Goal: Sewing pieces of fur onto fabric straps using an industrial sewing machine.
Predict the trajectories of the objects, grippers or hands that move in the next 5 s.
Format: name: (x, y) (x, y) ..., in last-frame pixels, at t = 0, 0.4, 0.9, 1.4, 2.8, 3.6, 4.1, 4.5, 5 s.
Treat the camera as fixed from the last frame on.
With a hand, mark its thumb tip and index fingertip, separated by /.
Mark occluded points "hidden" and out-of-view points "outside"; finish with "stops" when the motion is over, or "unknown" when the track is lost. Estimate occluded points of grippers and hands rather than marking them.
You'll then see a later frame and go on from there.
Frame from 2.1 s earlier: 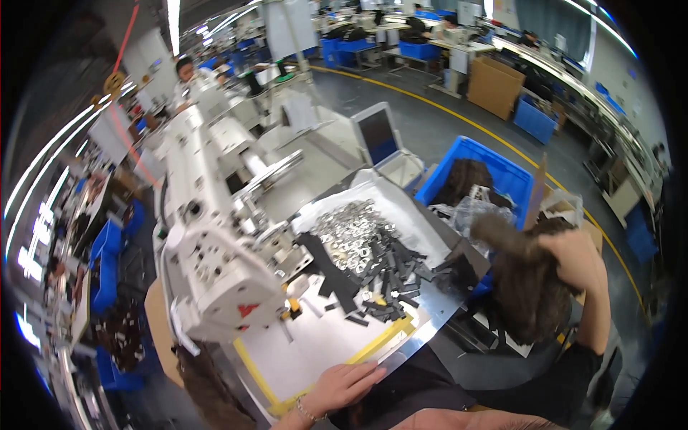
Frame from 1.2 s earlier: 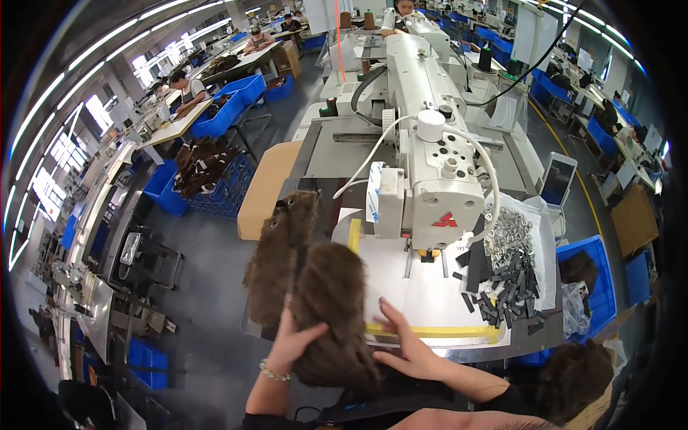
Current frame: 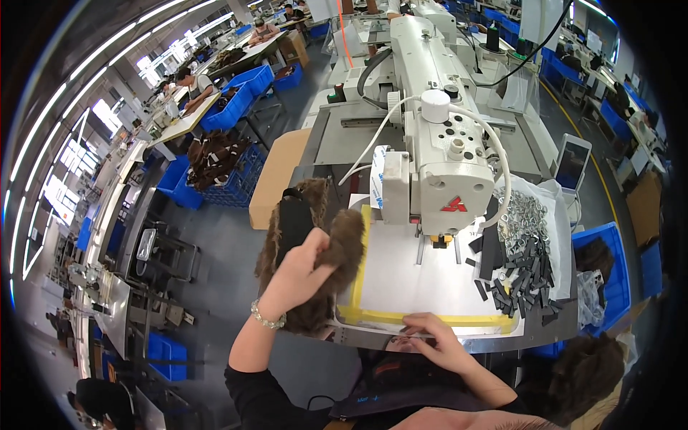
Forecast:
brown fur strip: (340, 253) (446, 328) (434, 337) (434, 336) (431, 340) (429, 340) (429, 339) (432, 339) (433, 334)
left hand: (331, 264)/(323, 250) (435, 320)/(434, 271) (411, 325)/(436, 312) (419, 333)/(433, 319) (415, 337)/(436, 327) (416, 327)/(432, 307) (417, 327)/(434, 306) (417, 326)/(433, 310) (423, 316)/(431, 305)
right hand: (410, 345)/(402, 323) (454, 326)/(454, 300) (446, 352)/(438, 334) (450, 331)/(447, 292) (441, 331)/(432, 306) (440, 333)/(435, 314) (441, 335)/(435, 316) (446, 334)/(439, 317) (447, 322)/(440, 311)

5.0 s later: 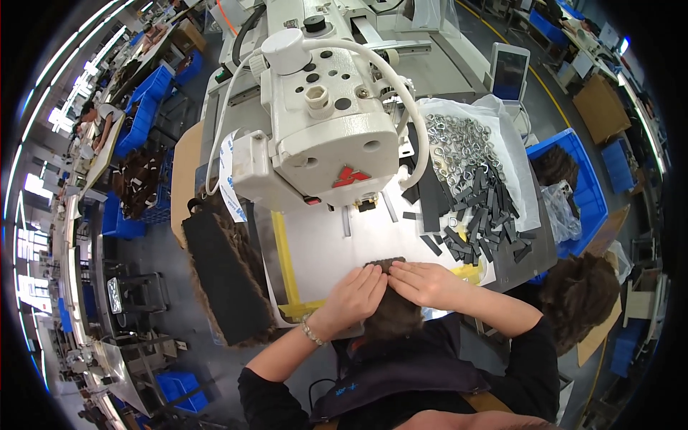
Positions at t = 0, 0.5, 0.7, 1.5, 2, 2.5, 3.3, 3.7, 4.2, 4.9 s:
brown fur strip: (392, 304) (381, 278) stops
left hand: (375, 287)/(381, 273) (364, 234)/(368, 223) (362, 234)/(366, 224) (355, 231)/(359, 221) (357, 229)/(358, 222) (355, 230)/(358, 222) (349, 234)/(356, 223) (352, 233)/(353, 230) (352, 232)/(353, 225) (353, 231)/(355, 224)
right hand: (404, 287)/(393, 277) (390, 234)/(385, 227) (386, 232)/(382, 226) (383, 225)/(383, 222) (385, 224)/(384, 221) (387, 225)/(387, 223) (390, 225)/(388, 220) (389, 225)/(386, 222) (390, 226)/(386, 222) (393, 226)/(391, 220)

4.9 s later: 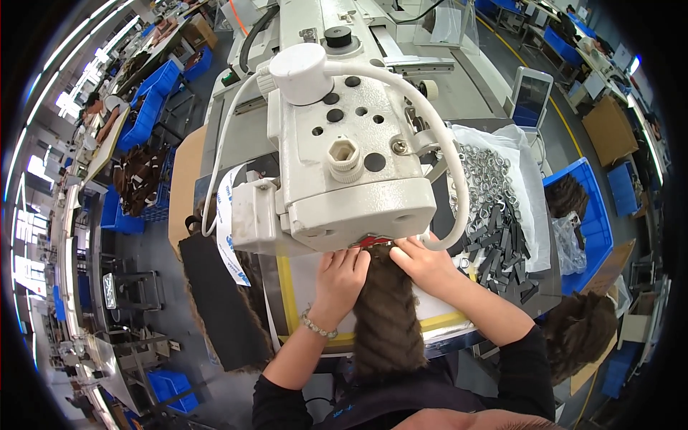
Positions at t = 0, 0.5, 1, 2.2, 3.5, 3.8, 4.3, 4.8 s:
left hand: (359, 263)/(362, 255) (359, 254)/(359, 259) (360, 255)/(359, 254) (384, 265)/(396, 254) (371, 279)/(387, 259) (379, 288)/(391, 258) (383, 290)/(394, 257) (381, 295)/(393, 271)
right hand: (402, 260)/(401, 255) (401, 258)/(400, 254) (399, 260)/(393, 253) (389, 298)/(383, 280) (396, 301)/(388, 281) (407, 303)/(394, 286) (462, 266)/(465, 260) (462, 265)/(465, 262)

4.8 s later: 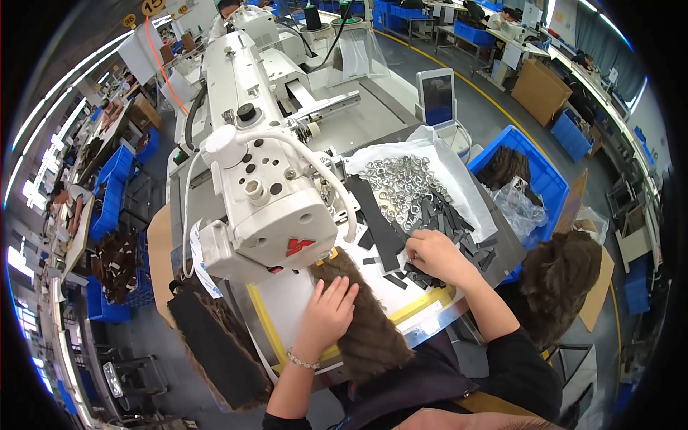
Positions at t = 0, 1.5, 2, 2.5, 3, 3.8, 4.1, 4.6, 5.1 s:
small metal ring: (411, 255) (346, 304) (341, 294) (342, 295) (337, 296) (340, 257) (347, 253) (337, 261) (338, 266)
short black fabric strap: hidden (426, 228) (360, 309) (344, 303) (337, 302) (343, 255) stops
left hand: (351, 308)/(353, 284) (345, 308)/(341, 302) (340, 303)/(336, 294) (339, 303)/(338, 296) (336, 301)/(334, 295) (340, 295)/(334, 288) (342, 295)/(337, 291) (339, 292)/(326, 274) (345, 281)/(326, 259)
right hand: (414, 260)/(415, 256) (433, 233)/(430, 226) (371, 313)/(367, 309) (356, 312)/(355, 307) (353, 312)/(343, 305) (349, 271)/(347, 265) (347, 257)/(349, 253) (344, 265)/(338, 261) (344, 269)/(342, 264)

